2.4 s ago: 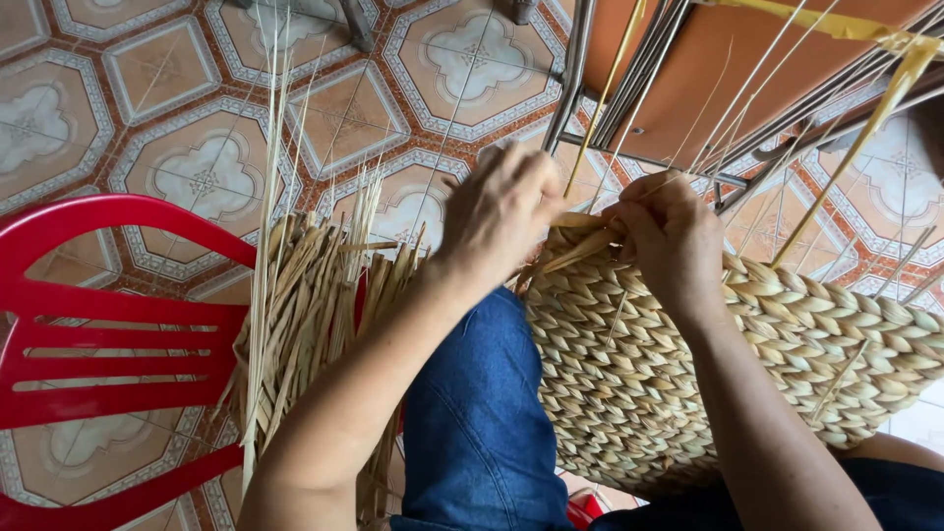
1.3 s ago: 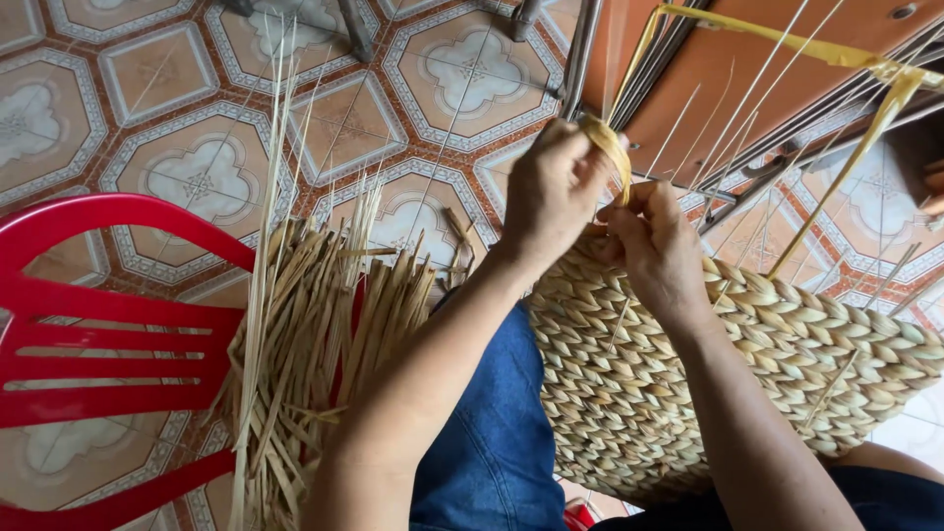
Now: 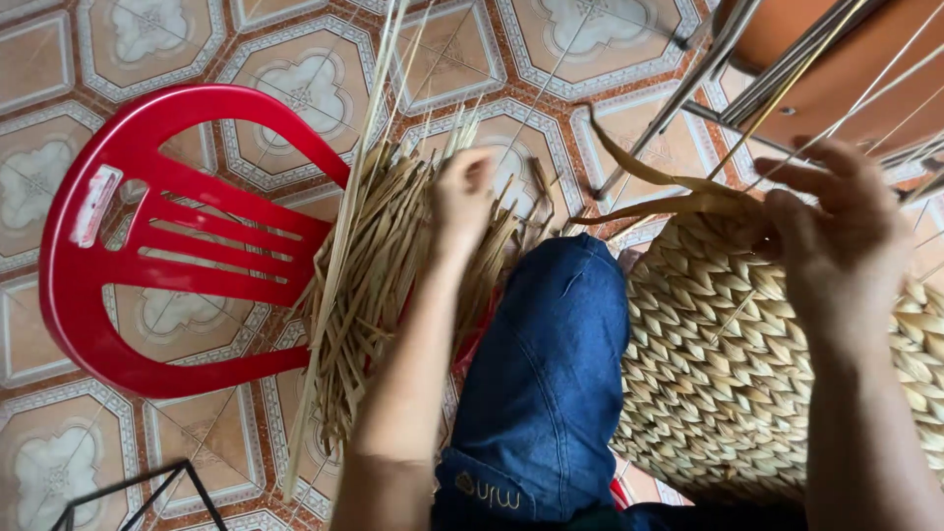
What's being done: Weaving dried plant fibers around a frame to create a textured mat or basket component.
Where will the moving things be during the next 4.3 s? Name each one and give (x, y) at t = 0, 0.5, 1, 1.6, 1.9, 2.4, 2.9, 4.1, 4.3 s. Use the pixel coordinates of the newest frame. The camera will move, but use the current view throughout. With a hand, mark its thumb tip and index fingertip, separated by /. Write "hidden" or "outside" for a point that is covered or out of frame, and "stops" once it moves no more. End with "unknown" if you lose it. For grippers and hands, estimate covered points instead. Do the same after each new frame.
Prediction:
woven fiber mat on yellow frame: (767, 339) (771, 334) (771, 334) (841, 388) (848, 377) (845, 378) (864, 388) (839, 374) (860, 381)
long dried fiber strand: hidden hidden (317, 190) (553, 191) (545, 191) (550, 152) (573, 159) (619, 212) (620, 227)
left hand: (492, 166)/(493, 155) (460, 220)/(453, 224) (229, 36)/(263, 30) (749, 213)/(759, 193) (738, 203)/(739, 194) (720, 210)/(717, 201) (685, 219)/(691, 199) (693, 128)/(699, 144) (636, 126)/(653, 136)
right hand: (780, 194)/(799, 147) (778, 260)/(765, 255) (828, 269)/(815, 263) (763, 211)/(771, 208) (759, 251)/(773, 248) (752, 226)/(759, 231) (774, 183)/(777, 184) (722, 164)/(713, 170) (795, 153)/(790, 138)

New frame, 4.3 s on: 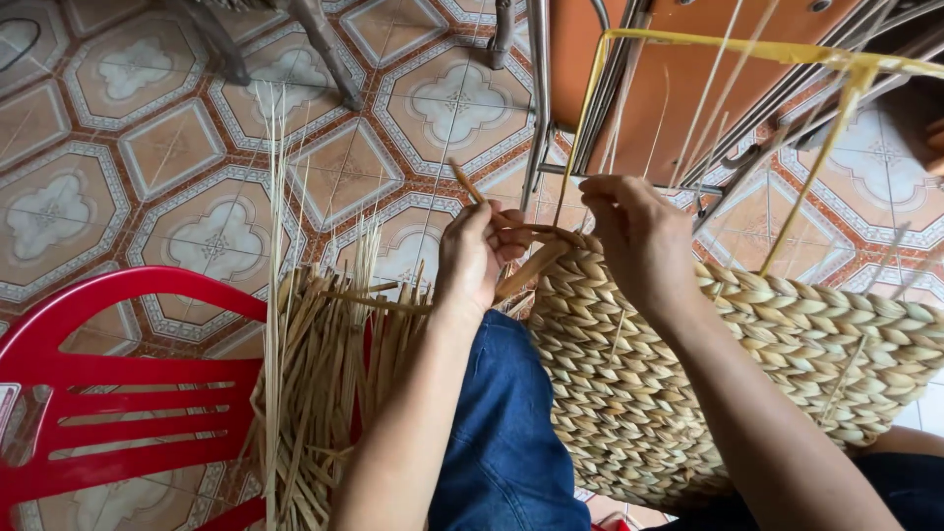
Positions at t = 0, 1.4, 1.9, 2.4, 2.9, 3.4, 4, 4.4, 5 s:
woven fiber mat on yellow frame: (715, 361) (721, 365) (717, 365) (716, 365) (712, 366) (720, 348) (678, 338) (699, 341) (709, 339)
long dried fiber strand: (501, 288) (479, 106) (476, 307) (482, 340) (594, 140) (761, 262) (771, 324) (755, 380) (692, 416)
left hand: (482, 204)/(499, 207) (537, 231)/(540, 228) (544, 223)/(558, 220) (541, 250)/(556, 225) (542, 232)/(553, 235) (548, 228)/(540, 232) (531, 227)/(523, 233) (546, 221)/(542, 227) (555, 223)/(560, 210)
right hand: (586, 202)/(581, 190) (542, 217)/(546, 203) (595, 218)/(591, 189) (586, 203)/(605, 179) (588, 236)/(591, 185) (663, 321)/(657, 318) (742, 338)/(756, 329) (758, 400)/(754, 396) (642, 310)/(642, 277)

